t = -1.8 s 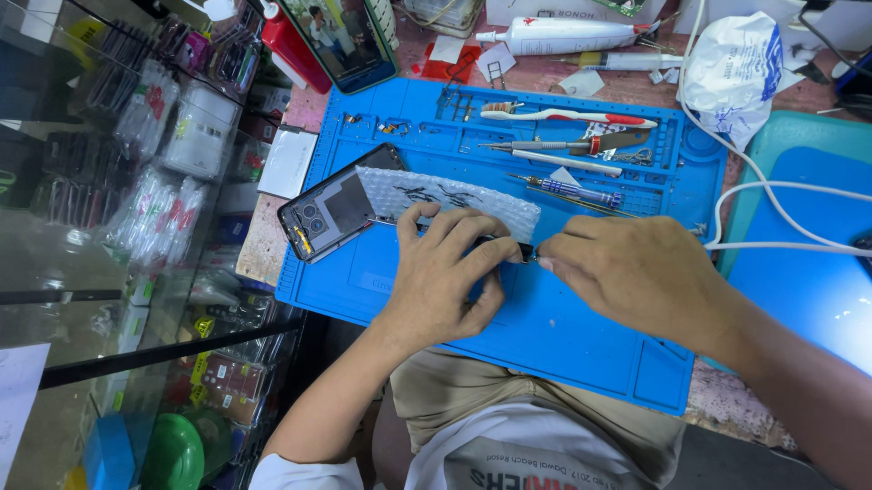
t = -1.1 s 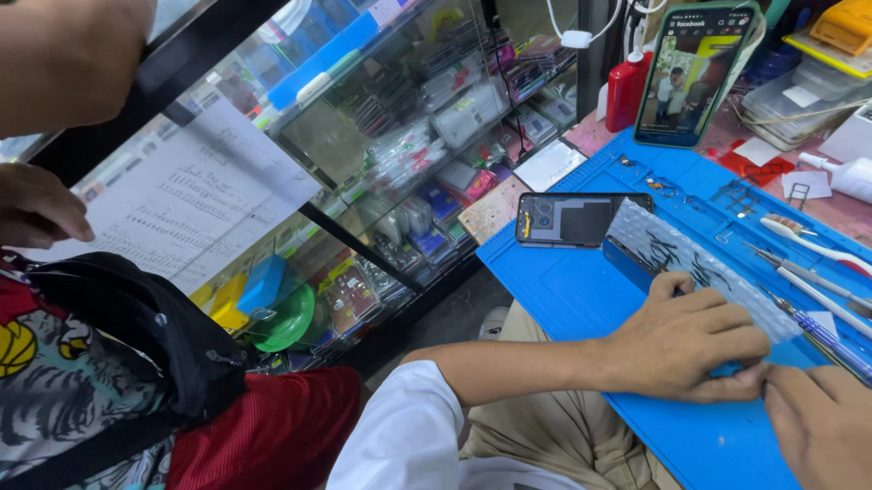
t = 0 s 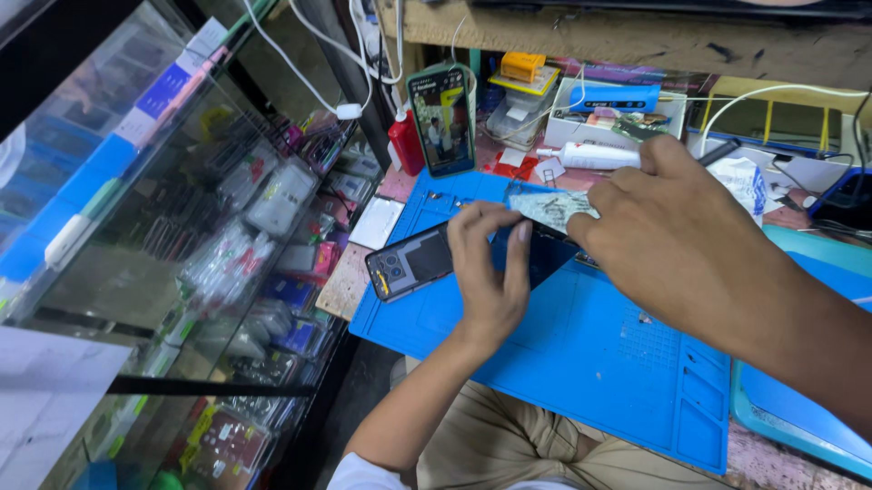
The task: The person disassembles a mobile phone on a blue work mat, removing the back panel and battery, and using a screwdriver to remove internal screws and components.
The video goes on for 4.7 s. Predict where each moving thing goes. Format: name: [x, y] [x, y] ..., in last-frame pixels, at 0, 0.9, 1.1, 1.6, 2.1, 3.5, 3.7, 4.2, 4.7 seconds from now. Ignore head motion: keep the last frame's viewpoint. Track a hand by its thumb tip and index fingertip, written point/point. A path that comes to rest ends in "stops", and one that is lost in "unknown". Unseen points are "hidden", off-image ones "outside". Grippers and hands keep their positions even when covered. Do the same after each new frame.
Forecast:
black phone midframe: [552, 237] [569, 248] [575, 261] [521, 223] [538, 229] [548, 293] [566, 299] [557, 286] [579, 267]
phone display panel: [542, 259] [539, 254] [546, 267] [517, 245] [526, 250] [534, 295] [540, 289] [517, 291] [474, 313]
bubble wrap pouch with writing: [559, 208] [568, 198] [571, 205] [570, 209] [581, 217] stops
left hand: [531, 230]/[514, 220] [585, 288]/[574, 242] [592, 298]/[579, 262] [556, 249]/[514, 211] [552, 253]/[525, 217] [546, 346]/[543, 299] [544, 349]/[538, 303] [520, 345]/[506, 303] [439, 369]/[403, 291]
right hand: [612, 238]/[612, 233] [589, 265]/[615, 261] [602, 271]/[625, 275] [605, 248]/[598, 219] [581, 270]/[581, 251] [555, 339]/[536, 240] [566, 347]/[551, 246] [571, 339]/[544, 241] [604, 312]/[572, 216]

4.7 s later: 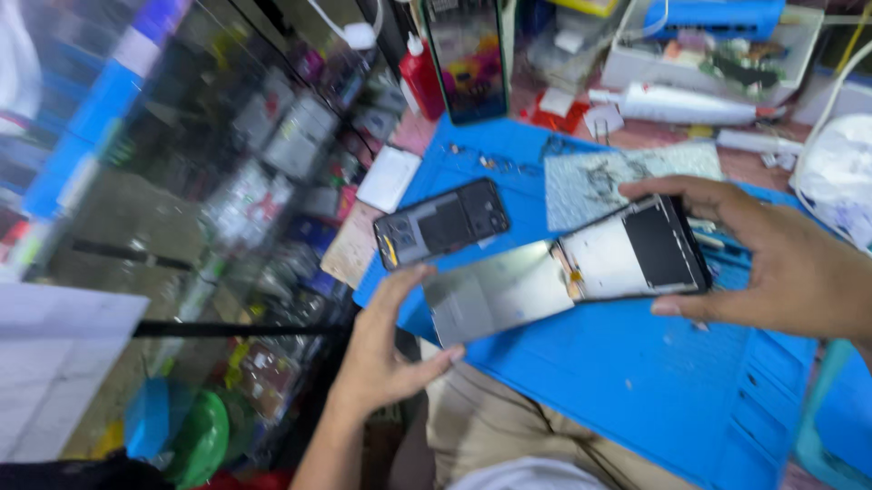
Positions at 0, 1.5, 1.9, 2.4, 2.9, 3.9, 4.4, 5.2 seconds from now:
black phone midframe: [634, 250] [463, 265] [461, 241] [503, 236] [497, 240] [488, 250] [518, 265] [530, 262]
phone display panel: [499, 293] [406, 320] [415, 274] [450, 258] [436, 257] [459, 245] [482, 235] [484, 213]
left hand: [457, 350]/[418, 265] [523, 307]/[492, 236] [495, 295]/[484, 236] [526, 299]/[514, 229] [501, 305]/[500, 255] [462, 254]/[504, 210] [476, 252]/[548, 253] [486, 226]/[559, 250]
right hand: [659, 308]/[633, 183] [606, 257]/[599, 240] [597, 300]/[590, 233] [556, 340]/[566, 224] [558, 346]/[562, 237] [566, 334]/[535, 277] [563, 328]/[554, 302] [582, 315]/[558, 289]

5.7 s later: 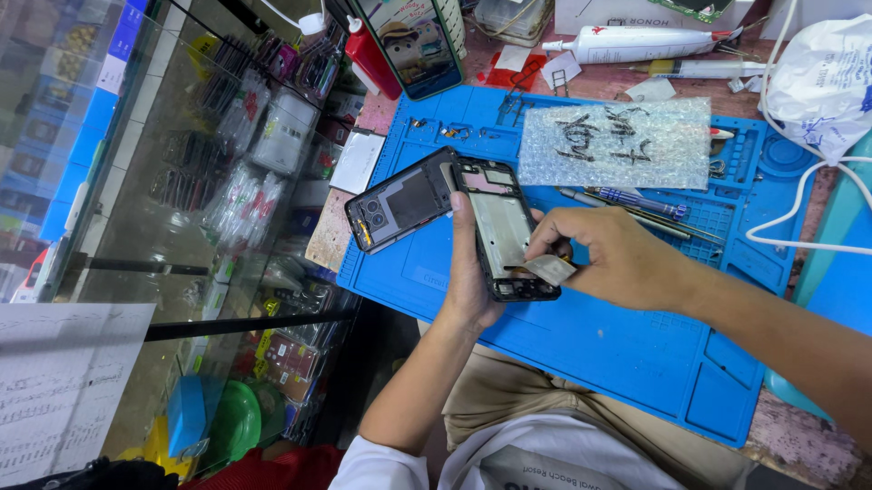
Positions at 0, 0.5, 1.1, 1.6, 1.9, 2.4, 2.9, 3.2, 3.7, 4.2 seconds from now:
black phone midframe: [503, 229] [484, 230] [452, 216] [458, 193] [488, 148] [551, 86] [551, 121] [558, 116] stops
phone display panel: [450, 184] [418, 179] [387, 200] [427, 238] [484, 248] [476, 215] [474, 212] [477, 212] [480, 213] [486, 206]
left hand: [448, 200]/[531, 215] [418, 214]/[497, 194] [408, 237]/[456, 193] [424, 260]/[469, 211] [511, 270]/[522, 237] [480, 217]/[489, 200] [462, 208]/[483, 195] [468, 207]/[488, 194] [475, 211]/[494, 203] [483, 210]/[505, 206]
right hand: [554, 283]/[535, 255] [533, 281]/[521, 263] [501, 316]/[508, 217] [517, 293]/[542, 170] [538, 252]/[563, 140] [589, 168]/[606, 88] [590, 180]/[605, 104] [568, 202]/[570, 145] [567, 205]/[562, 160] [570, 206]/[560, 174]

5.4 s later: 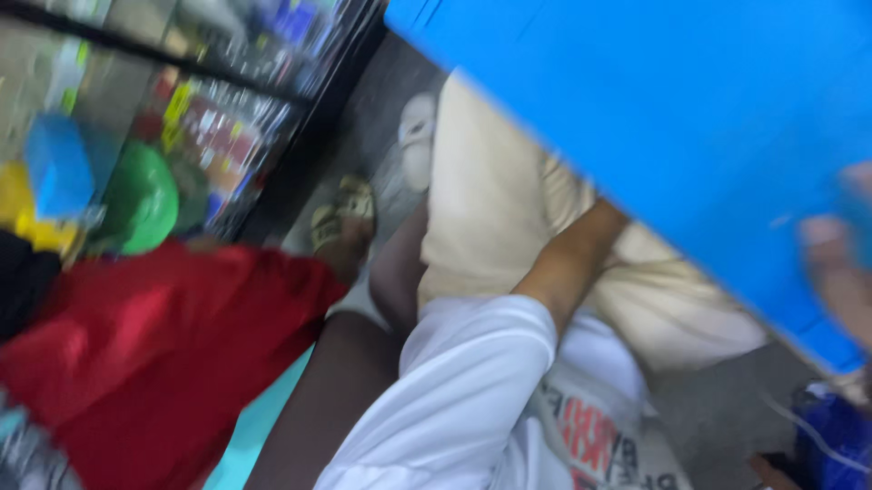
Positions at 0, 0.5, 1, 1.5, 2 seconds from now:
left hand: [776, 153]/[775, 165] [724, 50]/[716, 54] [646, 103]/[643, 93] [668, 222]/[692, 195] [609, 359]/[638, 342]
right hand: [747, 244]/[786, 197] [725, 316]/[731, 287] [731, 296]/[735, 262] [768, 298]/[866, 226] outside

